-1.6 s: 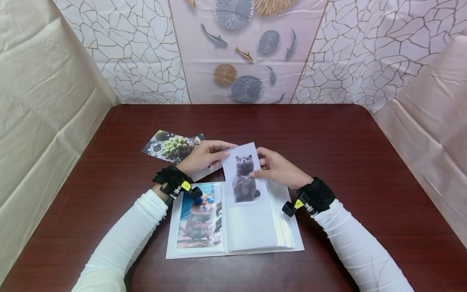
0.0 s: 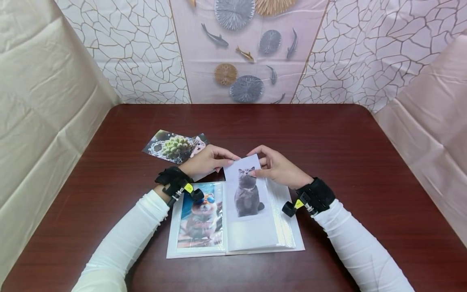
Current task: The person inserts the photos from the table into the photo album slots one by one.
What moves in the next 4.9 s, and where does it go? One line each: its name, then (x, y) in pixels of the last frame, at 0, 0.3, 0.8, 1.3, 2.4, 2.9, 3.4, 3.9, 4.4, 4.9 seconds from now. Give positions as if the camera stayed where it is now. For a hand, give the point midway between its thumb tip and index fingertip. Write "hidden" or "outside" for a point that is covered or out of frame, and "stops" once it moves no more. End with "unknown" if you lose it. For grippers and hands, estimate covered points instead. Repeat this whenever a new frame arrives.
gray cat photo: (246, 187) (246, 191) (248, 195) (248, 197) (249, 205) (250, 210) (250, 211) (250, 212) (248, 209) (242, 208)
photo album sleeve page: (251, 214) (251, 214) (251, 214) (251, 214) (251, 214) (251, 214) (251, 214) (250, 212) (248, 210) (242, 208)
left hand: (241, 161) (241, 162) (241, 165) (242, 167) (243, 172) stops

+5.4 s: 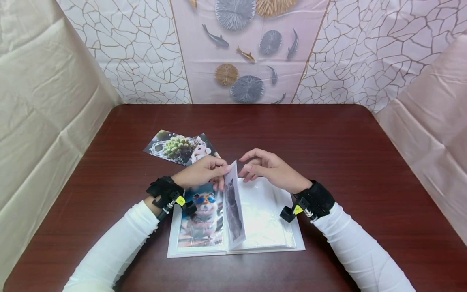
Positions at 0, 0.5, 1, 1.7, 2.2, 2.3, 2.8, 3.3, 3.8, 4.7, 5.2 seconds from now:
photo album sleeve page: (234, 207) (217, 211) (205, 214) (201, 216) stops
left hand: (234, 174) (219, 170) (206, 172) (202, 187) (198, 189) stops
right hand: (248, 164) (249, 170) (248, 171) (235, 171) (218, 162) (214, 160) (196, 150) (180, 143) (174, 145) (180, 140) (184, 130)

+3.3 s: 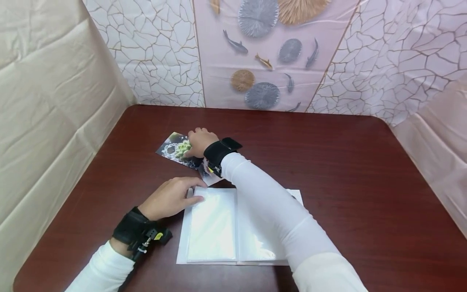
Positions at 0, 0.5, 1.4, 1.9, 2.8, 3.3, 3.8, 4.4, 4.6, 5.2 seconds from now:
succulent plant photo: (183, 150) (181, 151) (187, 152) (190, 146) (223, 153) (227, 155) (229, 156) (229, 159) (228, 159) (229, 154)
right hand: (193, 146) (187, 148) (193, 144) (199, 134) (235, 143) (241, 147) (244, 151) stops

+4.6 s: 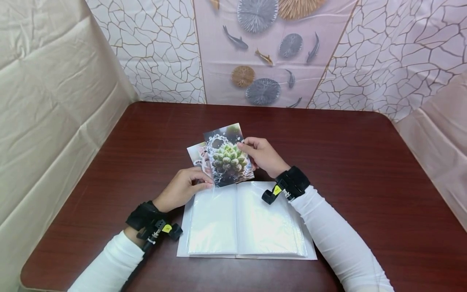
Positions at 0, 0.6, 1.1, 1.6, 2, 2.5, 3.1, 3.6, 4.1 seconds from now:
succulent plant photo: (228, 155) (229, 150) (226, 150) (222, 151) (219, 153) (216, 156) (215, 159) (217, 163) (217, 163)
left hand: (218, 185) (212, 184) (209, 181) (209, 180) (208, 180) (207, 178) (207, 176) stops
right hand: (244, 149) (247, 147) (244, 146) (241, 148) (239, 150) (235, 153) (236, 159) (239, 165) (233, 139)

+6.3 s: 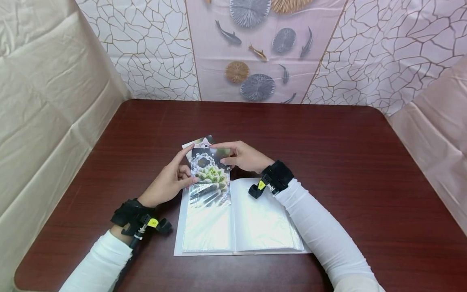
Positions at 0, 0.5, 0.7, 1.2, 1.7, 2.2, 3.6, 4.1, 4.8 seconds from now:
succulent plant photo: (210, 177) (210, 179) (210, 180) (210, 183) (210, 185) (209, 188) (209, 200) (209, 204) (209, 210)
left hand: (201, 162) (202, 163) (202, 164) (203, 165) (203, 166) (203, 167) (204, 174) (204, 176) (204, 178)
right hand: (220, 155) (220, 157) (220, 158) (222, 161) (222, 161) (223, 163) (222, 173) stops

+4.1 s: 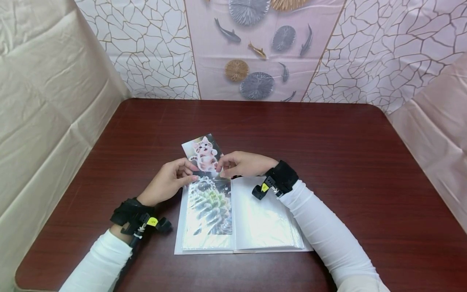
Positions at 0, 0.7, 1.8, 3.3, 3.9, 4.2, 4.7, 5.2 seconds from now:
succulent plant photo: (209, 203) (209, 209) (211, 214) stops
pink kitten photo: (205, 156) (205, 156) (205, 156) (218, 159) (217, 157) (219, 152) (237, 145) (249, 145)
left hand: (204, 175) (203, 177) (204, 181) (198, 148) (199, 146) (201, 143) (217, 138) (229, 137)
right hand: (224, 174) (224, 175) (239, 181) (261, 180) (263, 176) (265, 174) stops

